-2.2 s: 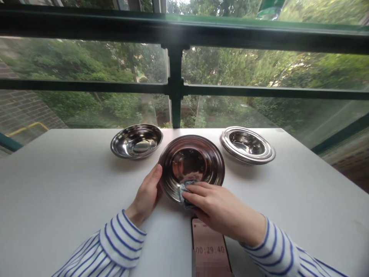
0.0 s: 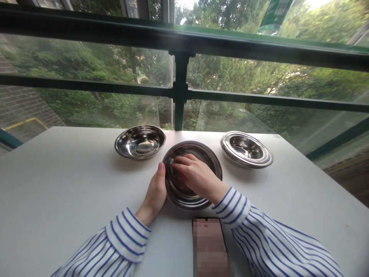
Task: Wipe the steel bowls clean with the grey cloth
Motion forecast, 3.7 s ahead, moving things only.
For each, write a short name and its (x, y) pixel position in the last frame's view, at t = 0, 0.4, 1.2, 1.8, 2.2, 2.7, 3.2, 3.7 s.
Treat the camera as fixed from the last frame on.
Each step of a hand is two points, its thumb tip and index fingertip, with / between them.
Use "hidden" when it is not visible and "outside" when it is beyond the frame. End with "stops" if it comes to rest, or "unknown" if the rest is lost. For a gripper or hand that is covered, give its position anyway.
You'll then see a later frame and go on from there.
round steel bowl: (192, 174) (196, 176) (189, 173) (188, 171) (186, 169) (190, 169) (189, 171) (188, 172)
grey cloth: (173, 165) (190, 195) (172, 184) (182, 193) (167, 190) (180, 194) (174, 194) (174, 193)
left hand: (162, 163)/(176, 160) (165, 163)/(180, 160) (160, 162)/(172, 160) (158, 163)/(171, 159) (155, 163)/(168, 158) (156, 162)/(176, 158) (158, 165)/(173, 161) (156, 165)/(173, 161)
right hand: (176, 175)/(170, 172) (196, 199)/(191, 209) (180, 192)/(174, 196) (187, 207)/(178, 199) (172, 205)/(166, 190) (186, 207)/(177, 196) (180, 211)/(172, 196) (184, 211)/(174, 197)

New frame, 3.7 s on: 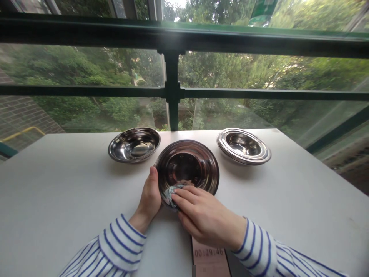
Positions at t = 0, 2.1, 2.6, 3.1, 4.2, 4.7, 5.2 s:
grey cloth: (172, 195) (167, 167) (171, 184) (163, 177) (173, 199) (167, 193) (188, 190)
right hand: (183, 213)/(173, 199) (172, 173)/(168, 173) (176, 184)/(171, 186) (164, 179)/(161, 176) (178, 209)/(168, 201) (176, 207)/(165, 194) (192, 199)/(189, 199)

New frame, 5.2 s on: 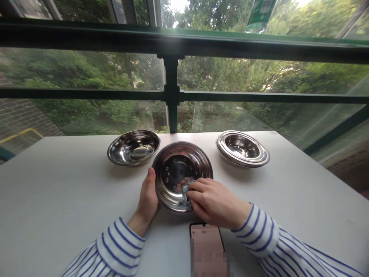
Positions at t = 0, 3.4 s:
grey cloth: (188, 192) (169, 186)
right hand: (192, 202)/(189, 202) (176, 194)/(169, 195)

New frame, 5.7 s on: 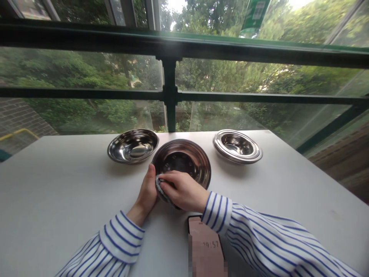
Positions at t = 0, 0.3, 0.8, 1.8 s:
grey cloth: (161, 188) (177, 191) (175, 195) (163, 185)
right hand: (163, 186)/(160, 189) (180, 206)/(174, 196) (176, 208)/(169, 194) (164, 199)/(158, 183)

